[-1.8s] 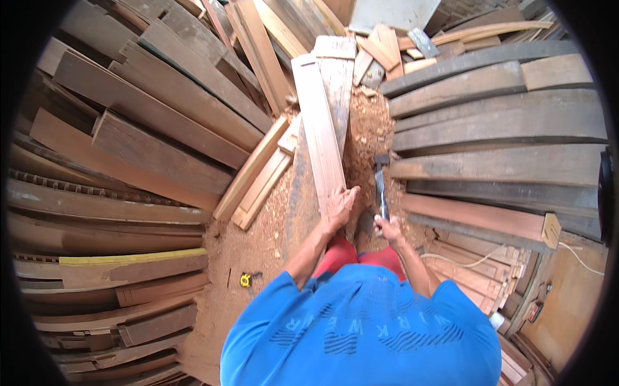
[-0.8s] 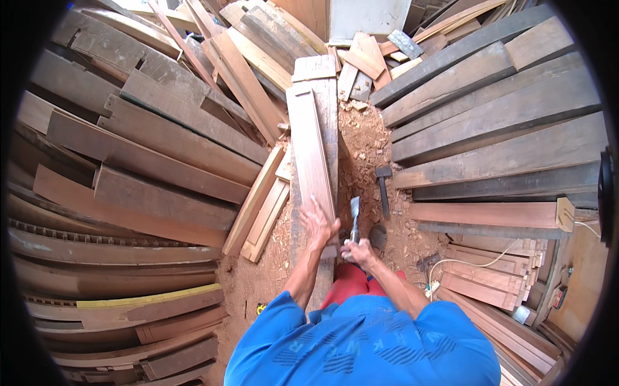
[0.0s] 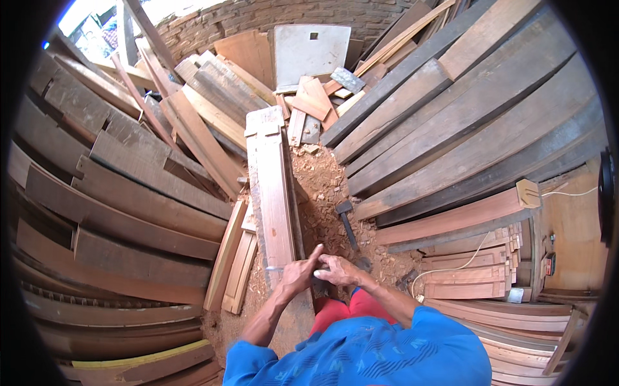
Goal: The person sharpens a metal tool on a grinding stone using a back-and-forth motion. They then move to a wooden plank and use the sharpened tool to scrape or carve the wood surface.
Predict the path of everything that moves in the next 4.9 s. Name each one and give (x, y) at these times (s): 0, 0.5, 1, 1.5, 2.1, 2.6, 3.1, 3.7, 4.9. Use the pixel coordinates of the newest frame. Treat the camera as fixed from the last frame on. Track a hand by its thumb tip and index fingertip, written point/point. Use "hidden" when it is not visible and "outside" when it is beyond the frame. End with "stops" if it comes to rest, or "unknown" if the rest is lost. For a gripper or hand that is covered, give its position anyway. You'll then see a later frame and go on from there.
chisel with dark handle: (320, 265) (275, 259) (272, 269) (270, 270) (271, 271) (265, 262) (275, 247) (284, 238) (259, 244)
dark hatchet with wedge head: (346, 221) (346, 221) (346, 221) (346, 221) (344, 224) (363, 287) (358, 303) (396, 283) (309, 339)
left hand: (311, 275)/(317, 247) (282, 261)/(265, 237) (279, 271)/(262, 247) (270, 278)/(260, 243) (269, 272)/(259, 251) (273, 265)/(258, 244) (280, 254)/(263, 228) (290, 250)/(281, 227) (271, 245)/(268, 240)
right hand: (317, 275)/(318, 261) (362, 255)/(365, 256) (368, 259)/(370, 262) (348, 247)/(352, 249) (341, 241)/(342, 243) (355, 281)/(355, 285) (361, 288)/(357, 292) (352, 310)/(358, 300) (292, 316)/(297, 313)

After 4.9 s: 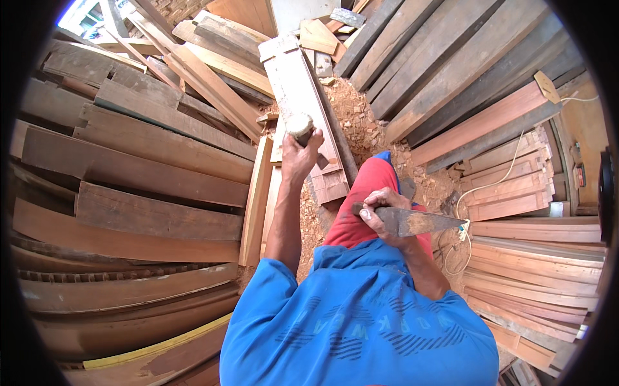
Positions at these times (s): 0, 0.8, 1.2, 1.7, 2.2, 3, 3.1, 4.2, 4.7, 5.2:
chisel with dark handle: (304, 135) (321, 132) (320, 130) (335, 130) (319, 127) (316, 122) (316, 121) (323, 119) (324, 130) (328, 134)
dark hatchet with wedge head: (401, 221) (403, 222) (403, 218) (406, 210) (449, 140) (364, 42) (340, 40) (435, 51) (373, 61) (358, 104)
left hand: (319, 130)/(313, 130) (339, 125)/(329, 125) (337, 123)/(328, 124) (348, 123)/(340, 123) (333, 121)/(327, 121) (332, 118)/(326, 119) (332, 118)/(326, 118) (332, 119)/(327, 121) (339, 128)/(331, 130) (342, 130)/(334, 131)
right hand: (363, 211)/(371, 204) (358, 210)/(365, 203) (360, 206)/(366, 199) (363, 202)/(368, 195) (402, 152)/(416, 128) (353, 56)/(364, 38) (351, 73)/(359, 53) outside (379, 85)/(385, 66) (378, 128)/(379, 111)

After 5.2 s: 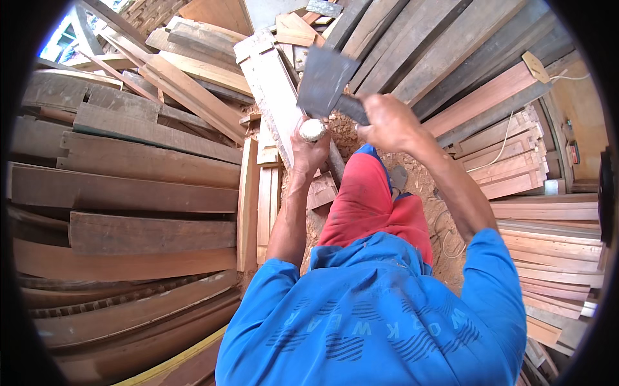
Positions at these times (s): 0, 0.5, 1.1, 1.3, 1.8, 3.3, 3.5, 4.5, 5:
chisel with dark handle: (311, 132) (309, 125) (278, 142) (283, 140) (285, 138) (289, 128) (296, 127) (291, 143) (292, 150)
dark hatchet with wedge head: (340, 98) (338, 55) (397, 187) (399, 184) (387, 175) (379, 35) (312, 17) (336, 52) (338, 115)
left hand: (326, 127)/(318, 129) (324, 123)/(317, 125) (289, 126)/(280, 128) (295, 124)/(286, 125) (296, 124)/(287, 127) (302, 123)/(295, 125) (304, 124)/(298, 125) (305, 138)/(298, 138) (305, 143)/(297, 143)
right hand: (363, 124)/(363, 106) (349, 98)/(355, 82) (353, 194)/(361, 191) (353, 191)/(363, 189) (348, 186)/(356, 191) (333, 38)/(337, 13) outside (333, 82)/(337, 64) (335, 152)/(343, 136)

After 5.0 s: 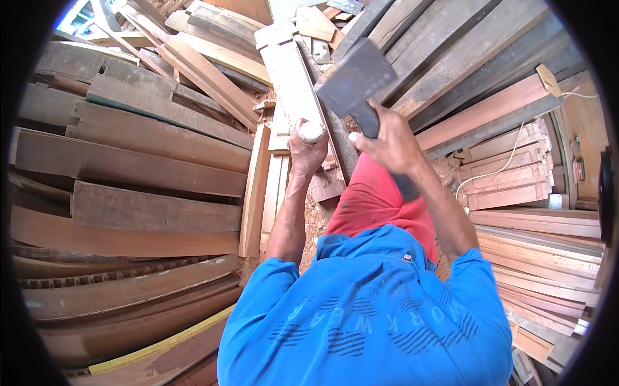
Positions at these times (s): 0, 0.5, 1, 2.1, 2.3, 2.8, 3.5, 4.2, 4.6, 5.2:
chisel with dark handle: (311, 133) (379, 171) (378, 170) (357, 155) (360, 151) (355, 148) (347, 163) (344, 169) (343, 169) (366, 171)
dark hatchet with wedge head: (363, 101) (411, 141) (411, 168) (373, 184) (378, 181) (374, 179) (365, 186) (360, 192) (359, 194) (390, 160)
left hand: (325, 128)/(317, 127) (406, 205)/(416, 204) (379, 213)/(386, 207) (358, 149)/(359, 126) (360, 143)/(361, 120) (362, 134)/(358, 116) (331, 122)/(347, 126) (324, 167)/(355, 135) (320, 167)/(351, 139) (341, 193)/(340, 158)
right hand: (356, 137)/(365, 123) (395, 180)/(379, 147) (385, 204)/(385, 187) (355, 213)/(353, 193) (356, 210)/(355, 192) (352, 211)/(353, 202) (346, 217)/(345, 203) (350, 229)/(346, 212) (348, 229)/(344, 214) (368, 185)/(369, 177)

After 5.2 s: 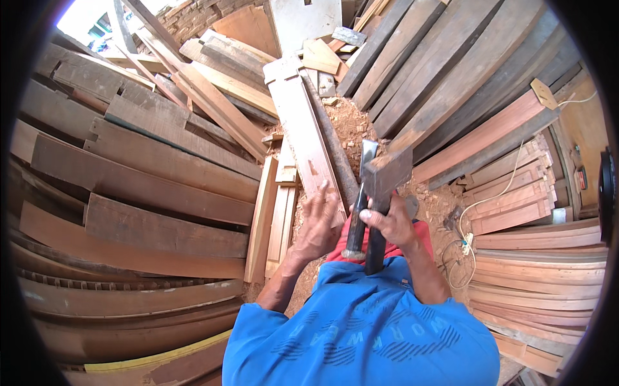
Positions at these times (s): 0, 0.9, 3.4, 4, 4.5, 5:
chisel with dark handle: (361, 203) (308, 156) (323, 159) (317, 163) (318, 164) (312, 182)
dark hatchet with wedge head: (383, 191) (391, 216) hidden (360, 71) (397, 63) (370, 146)
left hand: (339, 223)/(337, 191) (324, 150)/(314, 149) (333, 157)/(324, 159) (330, 160)/(323, 160) (331, 162)/(322, 163) (324, 175)/(315, 176)

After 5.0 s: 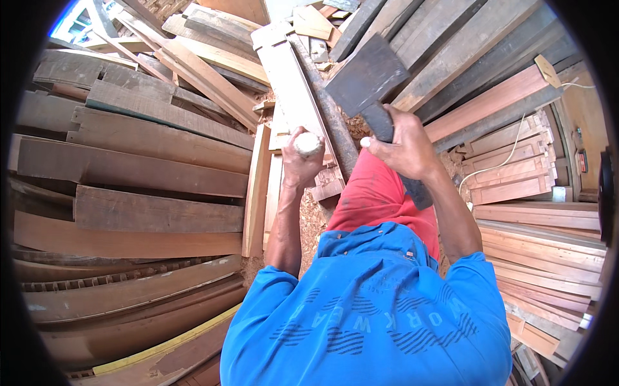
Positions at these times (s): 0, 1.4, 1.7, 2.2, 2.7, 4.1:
chisel with dark handle: (309, 146) (311, 132) (314, 135) (320, 136) (318, 132) (318, 127)
dark hatchet with wedge head: (373, 104) (458, 42) (368, 70) (352, 112) (365, 78) (405, 139)
left hand: (321, 138)/(312, 140) (328, 124)/(319, 126) (328, 129)/(318, 131) (334, 130)/(322, 132) (330, 129)/(319, 131) (335, 133)/(314, 117)
right hand: (371, 140)/(373, 113) (390, 56)/(401, 36) (380, 101)/(384, 76) (370, 140)/(373, 115) (360, 114)/(366, 98) (379, 166)/(389, 164)

